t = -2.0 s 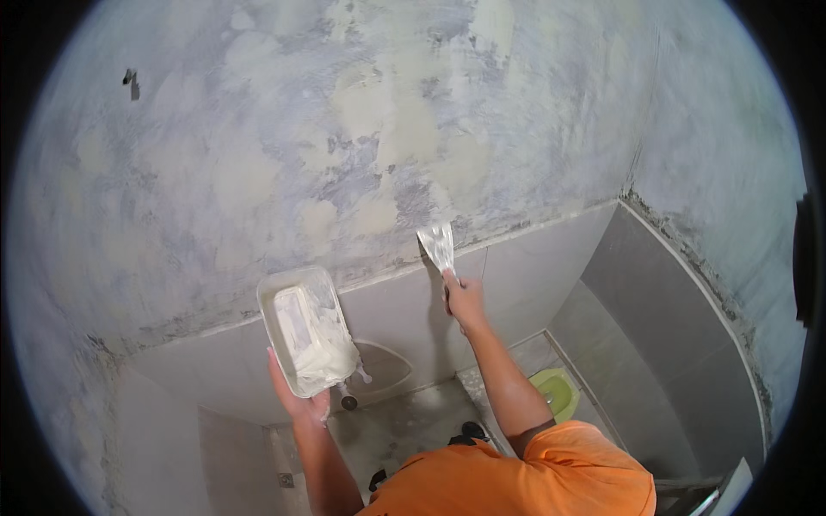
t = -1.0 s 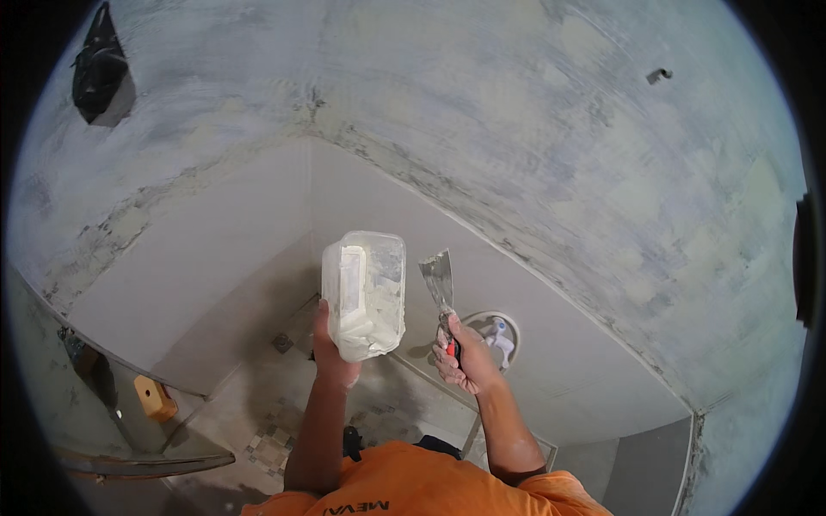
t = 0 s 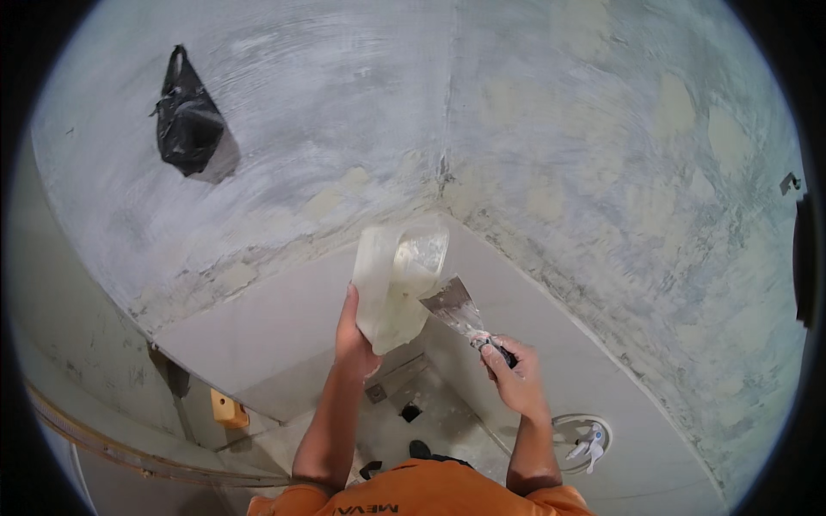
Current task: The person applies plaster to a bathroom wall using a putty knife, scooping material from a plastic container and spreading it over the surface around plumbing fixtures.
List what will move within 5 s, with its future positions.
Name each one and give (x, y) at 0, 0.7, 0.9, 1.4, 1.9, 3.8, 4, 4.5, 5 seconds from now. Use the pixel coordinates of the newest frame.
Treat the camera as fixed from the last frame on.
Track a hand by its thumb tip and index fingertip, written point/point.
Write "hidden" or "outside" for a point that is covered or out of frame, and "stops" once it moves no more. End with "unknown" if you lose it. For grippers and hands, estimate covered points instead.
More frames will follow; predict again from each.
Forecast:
clear plastic plaster container: (398, 281) (410, 172) (359, 152) (334, 152) (364, 168) (407, 181) (414, 176) (406, 173) (403, 176)
putty knife with black and red handle: (470, 325) (458, 177) (415, 183) (355, 178) (371, 210) (441, 226) (445, 224) (433, 223) (417, 216)
left hand: (347, 287)/(381, 276) (375, 167)/(399, 168) (327, 158)/(347, 150) (315, 154)/(333, 148) (349, 169)/(362, 167) (393, 182)/(416, 188) (393, 176)/(416, 181) (380, 173)/(401, 177) (376, 178)/(398, 182)
right hand: (486, 354)/(483, 352) (473, 184)/(476, 177) (424, 195)/(430, 191) (355, 189)/(361, 182) (375, 219)/(379, 210) (436, 241)/(444, 236) (432, 242)/(438, 238) (418, 240)/(428, 235) (407, 232)/(415, 223)

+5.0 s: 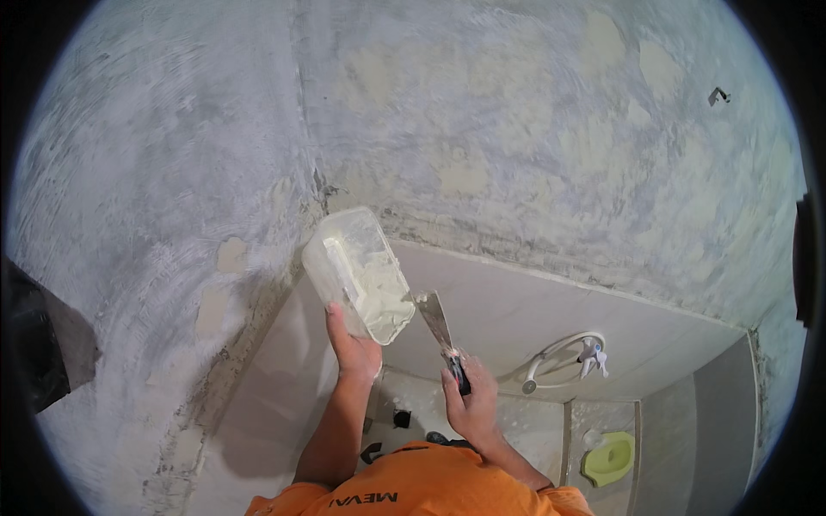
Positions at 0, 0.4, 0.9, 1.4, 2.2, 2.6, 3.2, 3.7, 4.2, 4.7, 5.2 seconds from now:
clear plastic plaster container: (357, 273) (360, 289) (282, 320) (284, 345) (278, 341) (315, 362) (315, 363) (282, 352) (258, 318) (241, 269) (227, 285)
putty knife with black and red handle: (444, 341) (418, 346) (380, 367) (374, 340) (289, 386) (320, 379) (308, 380) (308, 379) (290, 355) (272, 162) (273, 136)
left hand: (325, 305)/(348, 281) (326, 316)/(340, 295) (263, 341)/(267, 317) (255, 364)/(268, 342) (244, 343)/(266, 331) (283, 353)/(303, 346) (290, 352)/(307, 353) (253, 357)/(275, 349) (215, 326)/(257, 319) (208, 295)/(244, 274) (194, 303)/(225, 288)
right hand: (449, 374)/(452, 354) (426, 379)/(428, 357) (390, 391)/(389, 374) (376, 373)/(374, 362) (307, 406)/(309, 390) (334, 382)/(345, 386) (314, 385)/(319, 381) (317, 405)/(322, 400) (291, 380)/(289, 365) (290, 192)/(317, 213) (282, 143)/(310, 145)

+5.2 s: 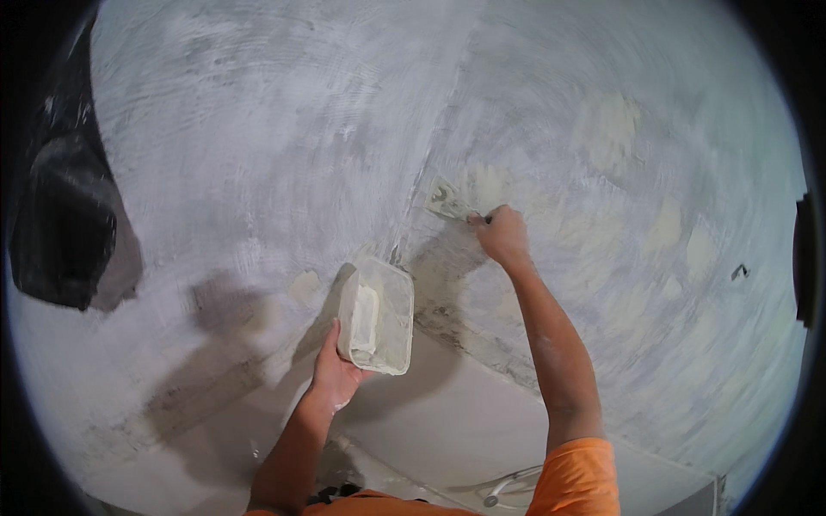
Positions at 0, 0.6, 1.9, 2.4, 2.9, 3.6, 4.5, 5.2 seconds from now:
clear plastic plaster container: (377, 316) (327, 296) (362, 266) (384, 263) (399, 272) (403, 270) (405, 271) (413, 265)
putty knife with black and red handle: (462, 209) (436, 172) (449, 283) (472, 245) (484, 214) (487, 259) (494, 251) (475, 309)
left hand: (334, 321)/(365, 317) (282, 291)/(314, 292) (321, 259)/(349, 260) (345, 255)/(373, 257) (361, 263)/(388, 264) (370, 264)/(394, 264) (367, 265)/(393, 265) (384, 258)/(406, 261)
right hand: (472, 219)/(489, 231) (453, 183)/(476, 202) (451, 290)/(450, 314) (476, 254)/(474, 277) (483, 225)/(480, 249) (485, 270)/(478, 289) (483, 263)/(478, 275) (473, 318)/(464, 340)

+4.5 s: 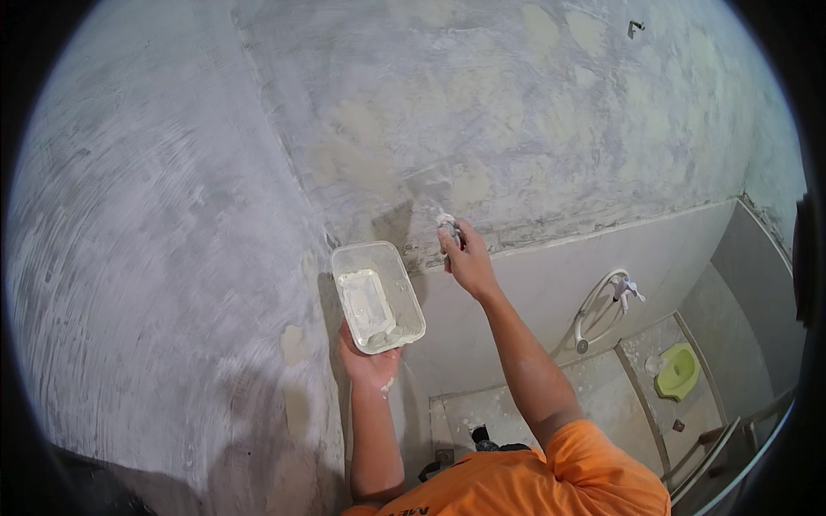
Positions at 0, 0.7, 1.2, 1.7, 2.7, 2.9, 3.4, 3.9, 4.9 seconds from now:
clear plastic plaster container: (378, 297) (379, 279) (385, 303) (410, 292) (364, 288) (370, 297) (406, 292) (414, 356) (532, 260)
putty knife with black and red handle: (440, 210) (458, 260) (447, 251) (448, 231) (433, 204) (457, 225) (478, 195) (527, 269) (574, 198)
left hand: (343, 322)/(363, 300) (349, 296)/(369, 280) (357, 321)/(375, 303) (384, 311)/(400, 295) (331, 303)/(351, 289) (336, 315)/(356, 298) (364, 313)/(388, 291) (377, 378)/(400, 352) (517, 276)/(520, 259)
right hand: (441, 231)/(443, 242) (463, 270)/(470, 292) (453, 262)/(455, 283) (458, 247)/(457, 267) (437, 211)/(438, 230) (459, 233)/(461, 254) (483, 206)/(482, 228) (523, 292)/(529, 313) (579, 205)/(579, 227)

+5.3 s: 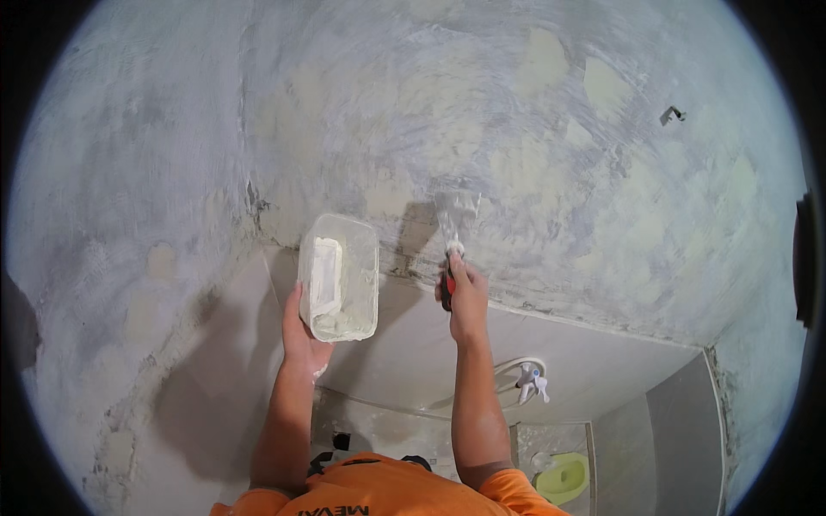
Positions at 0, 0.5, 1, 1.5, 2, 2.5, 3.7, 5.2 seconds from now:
clear plastic plaster container: (339, 277) (376, 298) (403, 323) (425, 333) (419, 343) (393, 328) (407, 297) (420, 328)
putty knife with black and red handle: (454, 243) (452, 327) (447, 340) (463, 348) (455, 344) (456, 335) (471, 359) (441, 370)
left hand: (294, 285)/(322, 274) (335, 302)/(353, 292) (371, 322)/(384, 316) (395, 330)/(407, 325) (387, 335)/(397, 331) (358, 333)/(375, 321) (371, 310)/(389, 286) (382, 327)/(404, 318)
right hand: (451, 257)/(441, 277) (456, 331)/(445, 345) (456, 334)/(448, 365) (472, 343)/(461, 373) (462, 338)/(452, 366) (457, 341)/(448, 356) (471, 375)/(463, 376) (456, 402)/(451, 377)

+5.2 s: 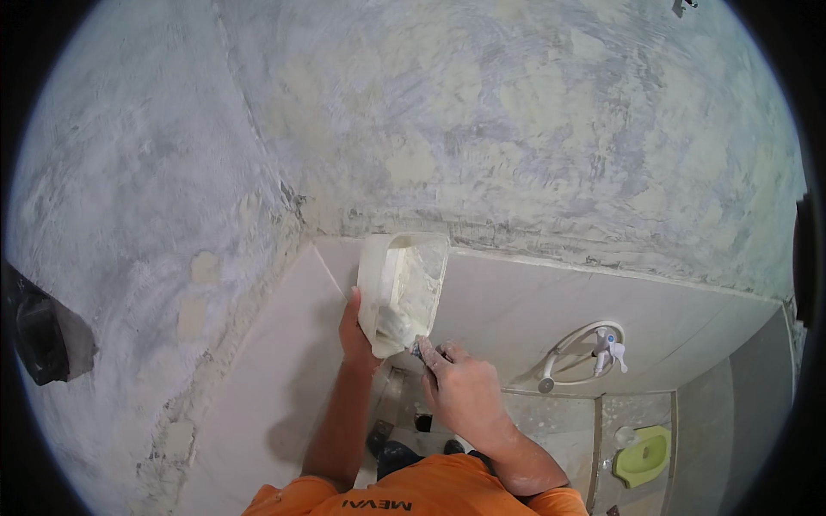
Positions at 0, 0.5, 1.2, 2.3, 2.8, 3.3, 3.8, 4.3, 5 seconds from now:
clear plastic plaster container: (401, 289) (385, 301) (380, 305) (146, 147) (108, 164) (120, 181) (102, 211) (131, 197) (167, 153)
putty knife with black and red handle: (410, 335) (418, 366) (374, 364) (163, 77) (124, 51) (134, 70) (107, 80) (146, 44) outside
left hand: (353, 290)/(382, 279) (340, 300)/(364, 290) (356, 296)/(367, 289) (124, 168)/(140, 150) (94, 183)/(106, 163) (105, 199)/(117, 182) (89, 226)/(102, 210) (114, 212)/(129, 196) (148, 169)/(161, 155)
right hand: (430, 376)/(426, 345) (440, 394)/(439, 373) (385, 374)/(388, 367) (162, 76)/(166, 92) (124, 49)/(138, 38) (136, 62)/(151, 43) (106, 73)/(115, 52) (143, 40)/(155, 17) outside

